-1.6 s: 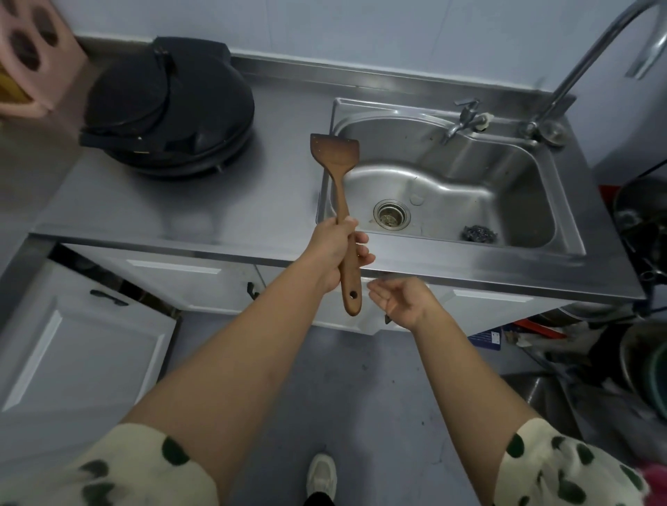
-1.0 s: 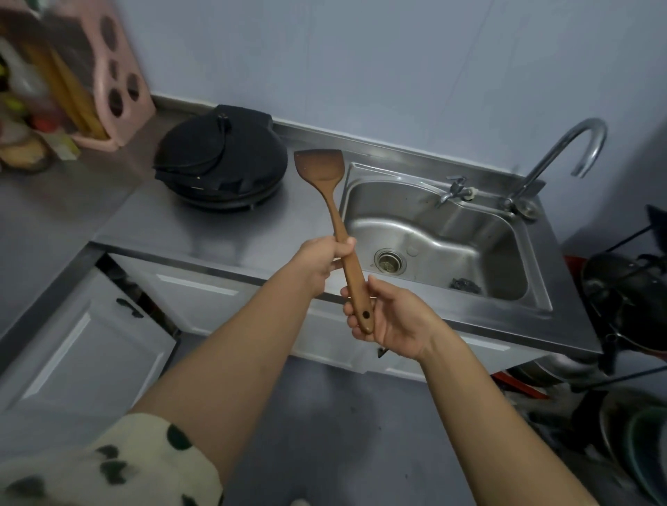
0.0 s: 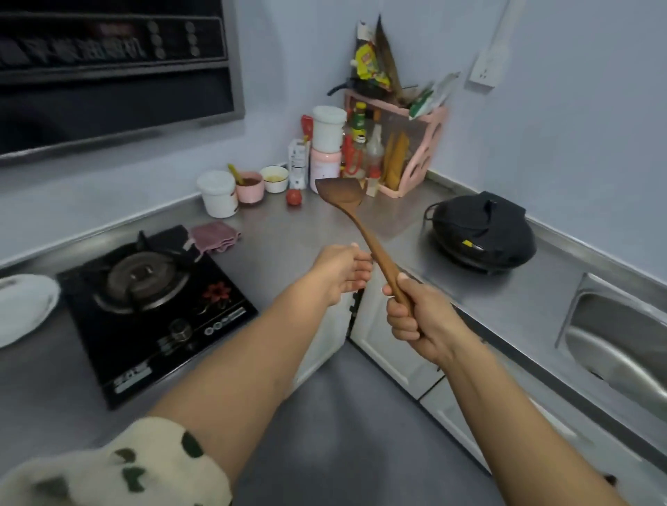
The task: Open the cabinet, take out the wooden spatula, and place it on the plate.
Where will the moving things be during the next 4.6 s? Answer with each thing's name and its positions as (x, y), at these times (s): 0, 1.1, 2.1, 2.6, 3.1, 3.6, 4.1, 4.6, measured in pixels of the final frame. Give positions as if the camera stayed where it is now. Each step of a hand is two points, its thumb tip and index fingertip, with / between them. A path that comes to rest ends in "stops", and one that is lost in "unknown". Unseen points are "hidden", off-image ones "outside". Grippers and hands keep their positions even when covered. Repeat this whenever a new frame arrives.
wooden spatula: (370, 238) (74, 249) (84, 249) (79, 234) (138, 197) (319, 173) (383, 165) (378, 177)
white plate with floral rim: (17, 309) (17, 309) (1, 319) outside (54, 253) (254, 211) (327, 203) (340, 209)
left hand: (360, 246)/(372, 260) (19, 328)/(34, 322) (3, 328)/(3, 334) (6, 326)/outside (49, 272)/(43, 268) (257, 230)/(250, 223) (330, 221)/(321, 214) (339, 225)/(334, 221)
right hand: (401, 275)/(388, 291) (131, 272)/(116, 290) (133, 264)/(120, 279) (130, 252)/(116, 268) (185, 222)/(173, 237) (349, 200)/(342, 211) (404, 190)/(398, 197) (397, 204)/(391, 211)

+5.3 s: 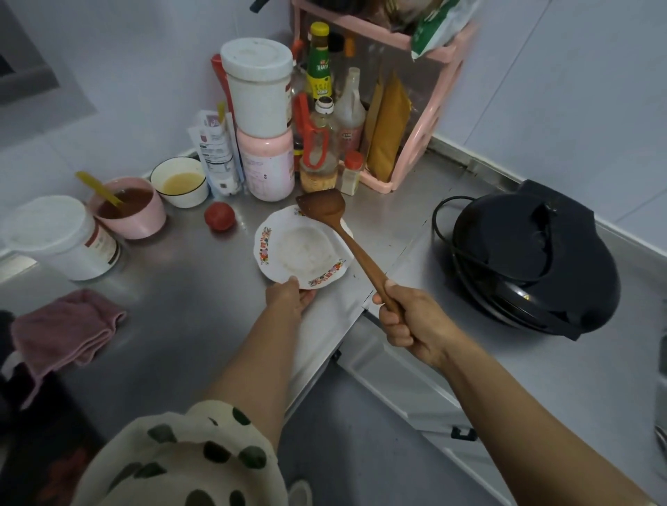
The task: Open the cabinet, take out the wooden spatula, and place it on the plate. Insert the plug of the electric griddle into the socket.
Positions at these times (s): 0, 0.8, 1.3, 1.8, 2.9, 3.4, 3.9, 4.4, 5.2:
wooden spatula: (353, 246) (318, 269) (297, 277) (293, 281) (292, 262) (292, 262) (292, 262) (292, 262) hidden
black griddle power plug with cord: (545, 213) (545, 213) (545, 213) (545, 213) (545, 213) (545, 213) (549, 213) (653, 114) outside
left hand: (298, 281)/(295, 275) (255, 276)/(263, 271) (268, 262)/(277, 257) (263, 257)/(272, 251) (436, 194)/(453, 192) (515, 189)/(532, 189) (516, 197)/(530, 193) (551, 152)/(561, 151) (657, 22)/(655, 24)
right hand: (389, 282)/(376, 301) (323, 314)/(304, 331) (274, 344)/(264, 344) (273, 368)/(257, 353) (486, 275)/(474, 257) (589, 238)/(582, 230) (554, 229)/(561, 230) (621, 131)/(636, 132) outside

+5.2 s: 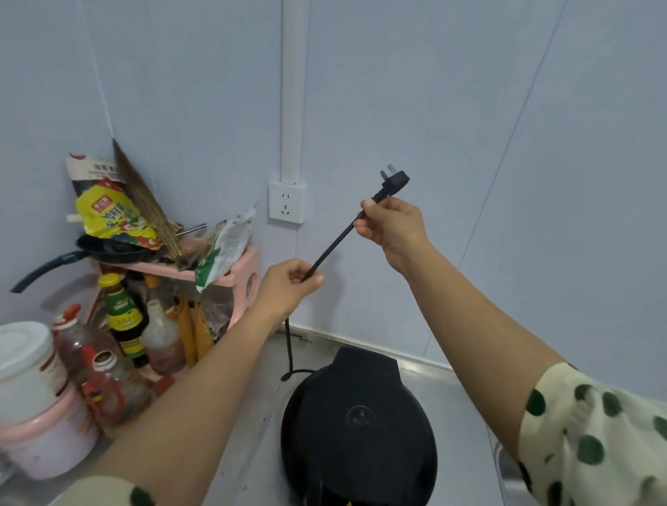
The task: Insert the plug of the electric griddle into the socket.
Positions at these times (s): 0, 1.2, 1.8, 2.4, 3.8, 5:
black griddle power plug with cord: (395, 182) (319, 163) (292, 199) (304, 208) (278, 216) (281, 212)
left hand: (321, 274)/(321, 275) (290, 257)/(289, 256) (270, 236)/(269, 232) (274, 229)/(276, 224) (285, 217)/(275, 213) (288, 212)/(278, 212)
right hand: (364, 202)/(365, 209) (311, 179)/(305, 186) (289, 213)/(280, 219) (305, 225)/(300, 223) (330, 243)/(323, 243) (337, 244)/(331, 245)

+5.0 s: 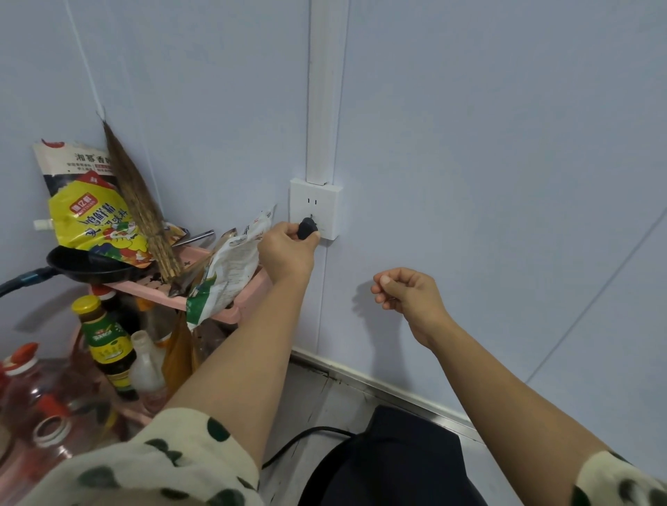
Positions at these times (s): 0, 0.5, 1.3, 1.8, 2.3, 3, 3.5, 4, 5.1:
left hand: (316, 231)/(302, 229) (315, 233)/(305, 229) (303, 240)/(298, 246) (309, 229)/(300, 245) (315, 231)/(298, 247) (312, 229)/(305, 230) (317, 229)/(309, 239) (309, 227)/(300, 243) (311, 229)/(306, 236)
right hand: (383, 281)/(375, 282) (384, 280)/(376, 281) (383, 273)/(375, 273) (381, 277)/(374, 278) (392, 281)/(385, 282) (390, 289)/(383, 290) (394, 286)/(387, 288) (396, 284)/(389, 284) (401, 282)/(394, 283)

